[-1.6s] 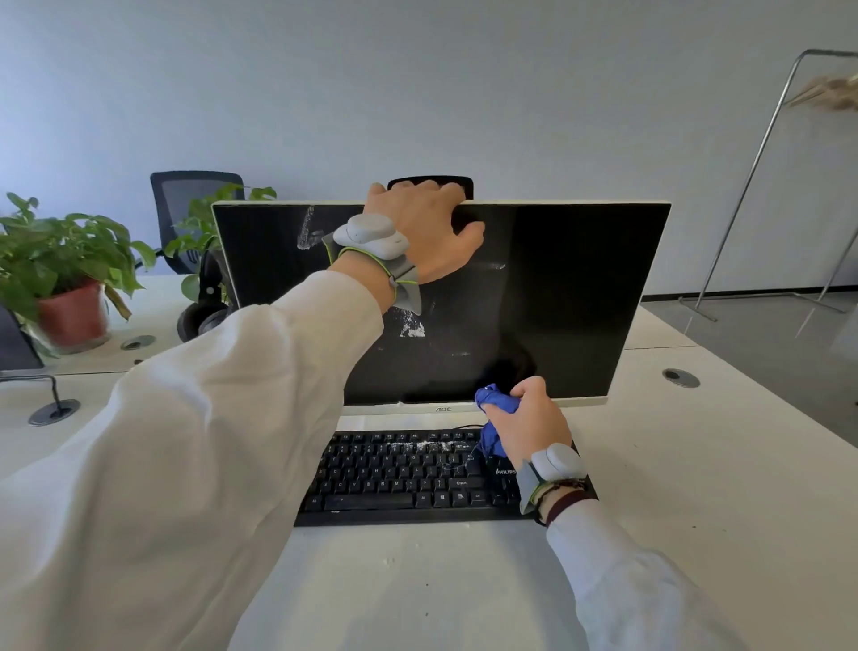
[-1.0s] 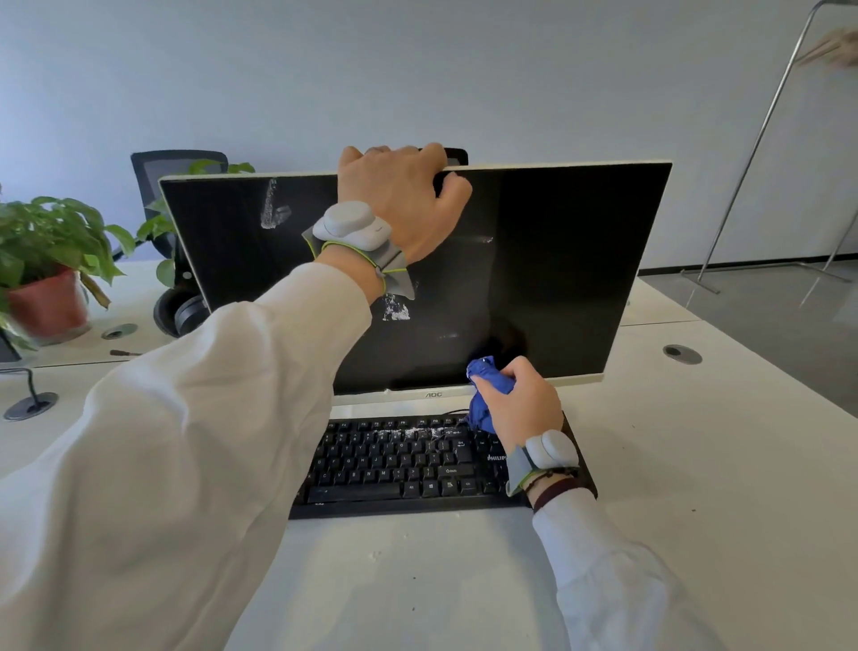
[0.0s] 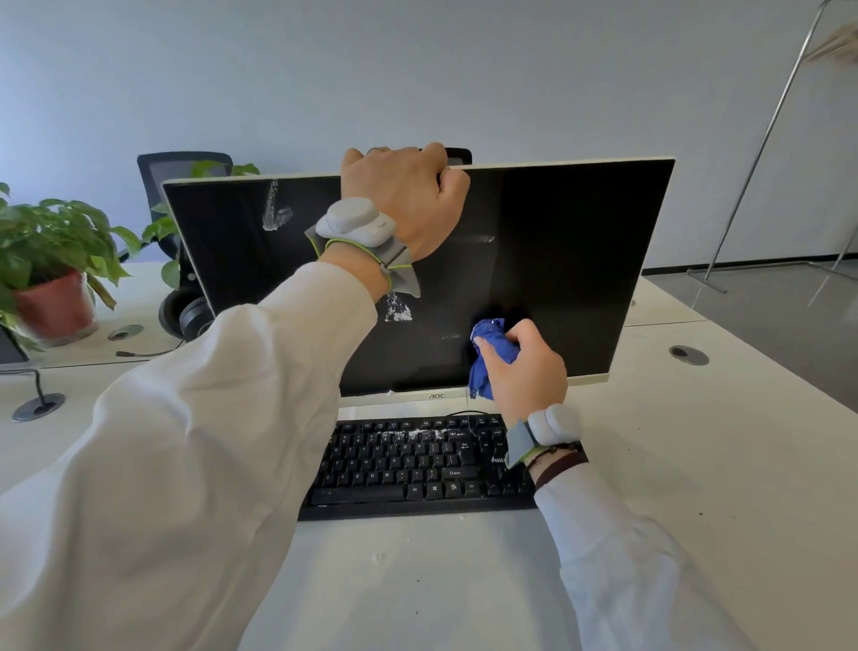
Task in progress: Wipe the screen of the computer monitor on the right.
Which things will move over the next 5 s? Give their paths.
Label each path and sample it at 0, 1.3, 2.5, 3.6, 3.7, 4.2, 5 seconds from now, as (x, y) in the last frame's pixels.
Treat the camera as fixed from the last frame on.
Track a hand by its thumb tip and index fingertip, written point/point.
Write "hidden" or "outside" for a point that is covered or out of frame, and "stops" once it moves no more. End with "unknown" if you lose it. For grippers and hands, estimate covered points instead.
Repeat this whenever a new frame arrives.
blue cleaning cloth: (488, 353) (488, 327) (482, 283) (489, 246) (488, 237) (488, 224) (499, 180)
left hand: (446, 165)/(427, 186) (445, 169)/(430, 184) (428, 190)/(430, 183) (414, 198)/(422, 177) (409, 201)/(419, 180) (423, 205)/(428, 182) (410, 208)/(425, 189)
right hand: (482, 336)/(505, 352) (479, 313)/(504, 329) (473, 269)/(500, 277) (481, 227)/(505, 238) (479, 217)/(503, 225) (480, 203)/(505, 211) (495, 154)/(527, 165)

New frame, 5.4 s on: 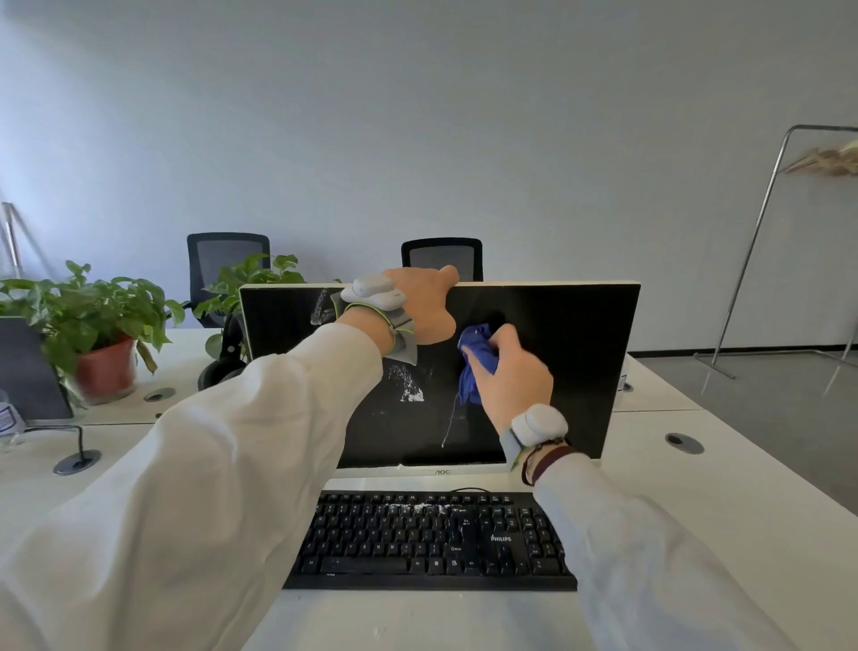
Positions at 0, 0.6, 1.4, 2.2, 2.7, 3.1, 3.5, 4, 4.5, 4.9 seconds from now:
blue cleaning cloth: (476, 358) (523, 312) (508, 290) (473, 295) (476, 333) (461, 374) (464, 316) (459, 388) (456, 397) (464, 344)
left hand: (430, 315)/(441, 291) (435, 321)/(446, 297) (394, 304)/(403, 294) (400, 318)/(405, 297) stops
right hand: (470, 347)/(491, 346) (522, 294)/(542, 301) (505, 278)/(524, 272) (466, 285)/(489, 275) (469, 335)/(484, 323) (454, 378)/(469, 363) (460, 313)/(477, 305) (453, 385)/(472, 377) (452, 398)/(466, 391) (459, 339)/(478, 332)

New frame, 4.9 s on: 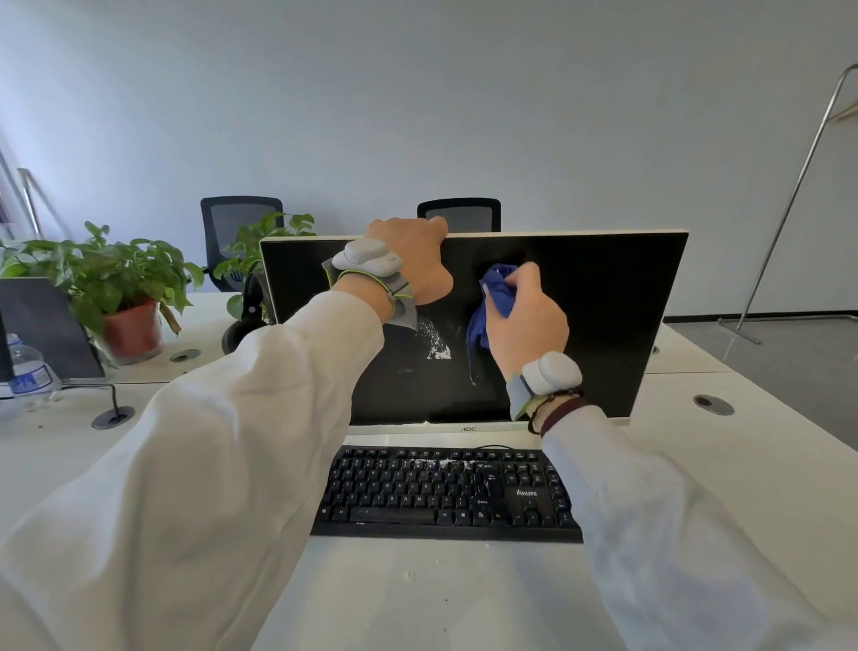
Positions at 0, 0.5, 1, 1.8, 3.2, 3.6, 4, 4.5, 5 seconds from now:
blue cleaning cloth: (493, 297) (486, 373) (480, 378) (480, 411) (460, 433) (466, 430) (390, 433) (415, 431) (438, 433)
left hand: (422, 269)/(428, 247) (416, 265)/(423, 248) (415, 265)/(423, 243) (407, 257)/(417, 246) (430, 263)/(432, 246) (411, 274)/(421, 251) (406, 266)/(416, 251) (410, 259)/(424, 242) (410, 269)/(425, 247)
right hand: (488, 292)/(507, 284) (487, 370)/(500, 365) (480, 377)/(492, 374) (480, 408)/(492, 403) (471, 435)/(474, 447) (474, 426)/(469, 438) (402, 434)/(401, 442) (423, 431)/(419, 437) (446, 441)/(443, 453)

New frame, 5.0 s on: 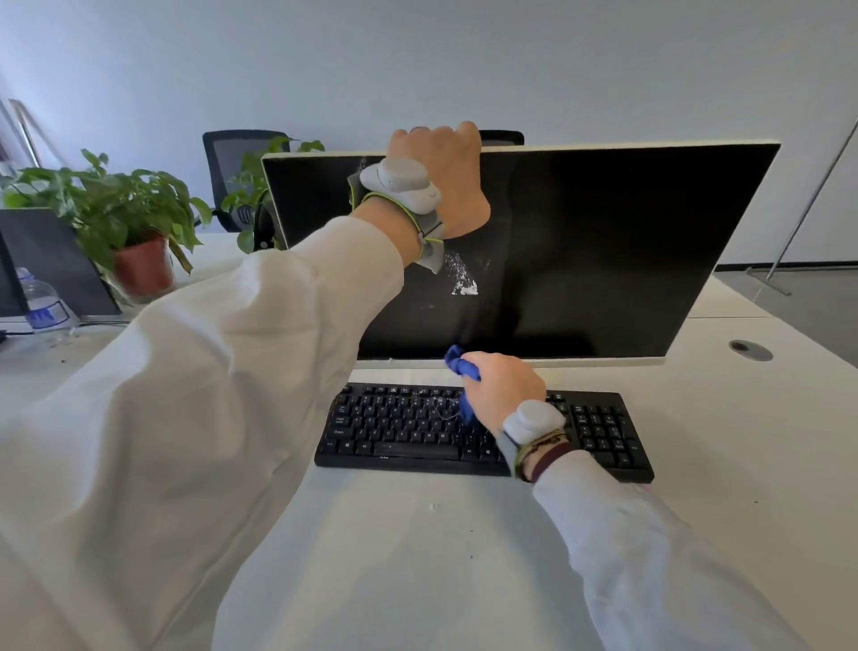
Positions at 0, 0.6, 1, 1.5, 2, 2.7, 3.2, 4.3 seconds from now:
blue cleaning cloth: (464, 370) (369, 370) (474, 370) (399, 374) (544, 368) (491, 368) (427, 370) (474, 393)
left hand: (441, 187)/(457, 162) (439, 173)/(462, 153) (451, 186)/(463, 160) (443, 172)/(465, 155) (453, 188)/(469, 156) (447, 188)/(461, 159) (458, 188)/(466, 159) (471, 294)/(488, 270)
right hand: (473, 379)/(469, 391) (382, 373)/(383, 381) (483, 370)/(472, 376) (413, 373)/(407, 381) (550, 361)/(547, 365) (491, 355)/(500, 369) (423, 351)/(441, 367) (475, 359)/(474, 372)

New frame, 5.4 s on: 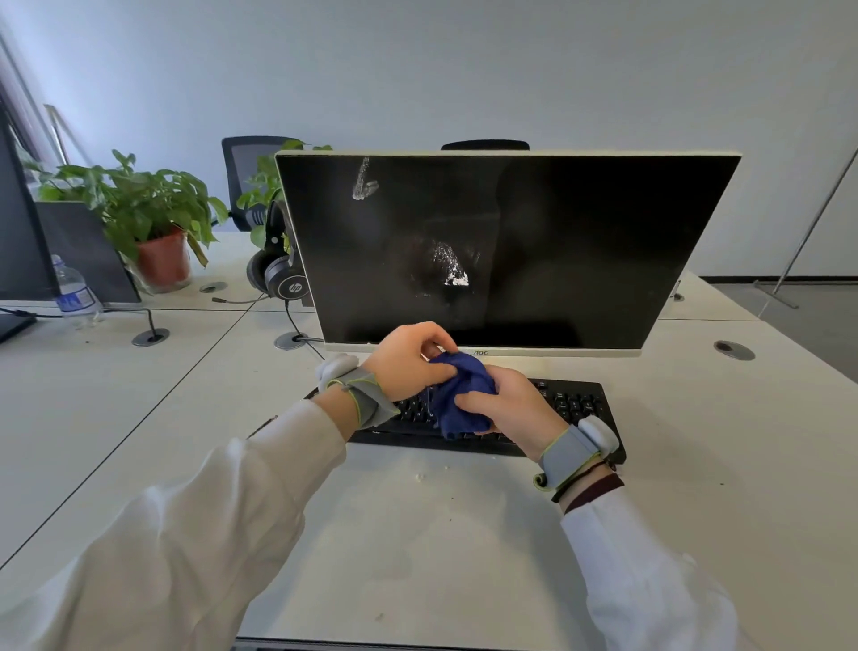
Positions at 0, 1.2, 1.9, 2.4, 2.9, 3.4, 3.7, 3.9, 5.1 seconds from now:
blue cleaning cloth: (460, 391) (482, 397) (452, 395) (456, 385) (480, 366) (475, 356) (479, 340) (478, 355) (477, 328)
left hand: (454, 370)/(455, 351) (477, 390)/(462, 367) (406, 375)/(427, 345) (447, 379)/(442, 357) (437, 270)/(442, 250) (463, 143)/(435, 175) (455, 140)/(434, 173) (448, 149)/(433, 171) (462, 140)/(436, 163)
right hand: (457, 396)/(454, 383) (489, 367)/(478, 376) (463, 360)/(453, 381) (454, 375)/(463, 372) (472, 358)/(477, 365) (473, 347)/(482, 377) (478, 331)/(486, 359) (473, 345)/(483, 374) (472, 317)/(476, 338)

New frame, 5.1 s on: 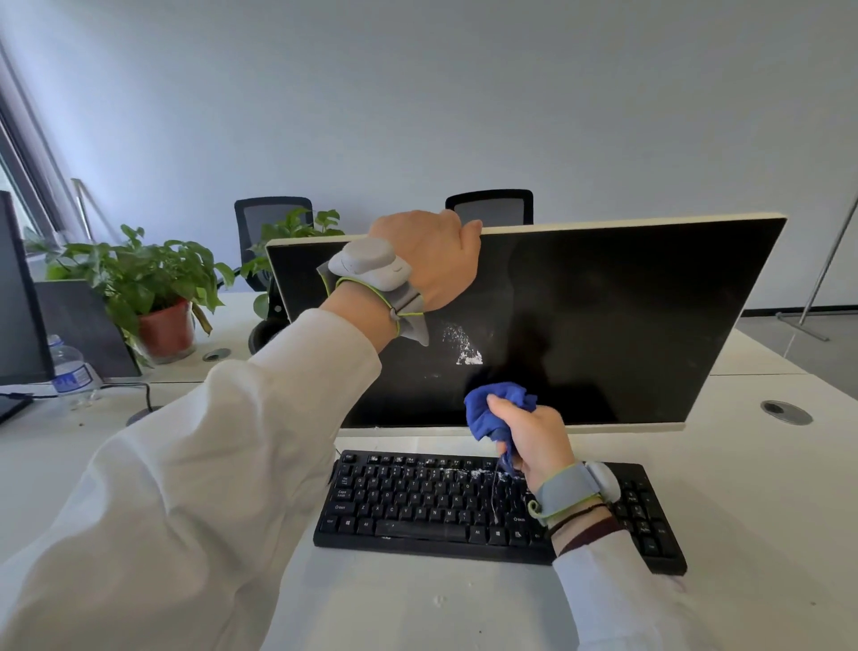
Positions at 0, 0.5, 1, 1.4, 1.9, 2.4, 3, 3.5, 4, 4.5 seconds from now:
blue cleaning cloth: (496, 411) (500, 425) (501, 421) (500, 363) (501, 348) (503, 354) (504, 321) (500, 340) (488, 326) (498, 306)
left hand: (470, 217)/(443, 240) (468, 217)/(434, 251) (470, 219)/(438, 255) (474, 219)/(441, 254) (474, 219)/(442, 253) (472, 220)/(441, 251) (454, 210)/(440, 242) (450, 217)/(437, 243) (444, 220)/(431, 247) (452, 219)/(442, 247)
right hand: (490, 398)/(496, 423) (496, 416)/(502, 443) (496, 407)/(496, 430) (475, 353)/(493, 381) (490, 329)/(494, 360) (490, 339)/(499, 362) (490, 305)/(500, 329) (485, 326)/(497, 344) (472, 312)/(484, 337) (481, 291)/(496, 316)

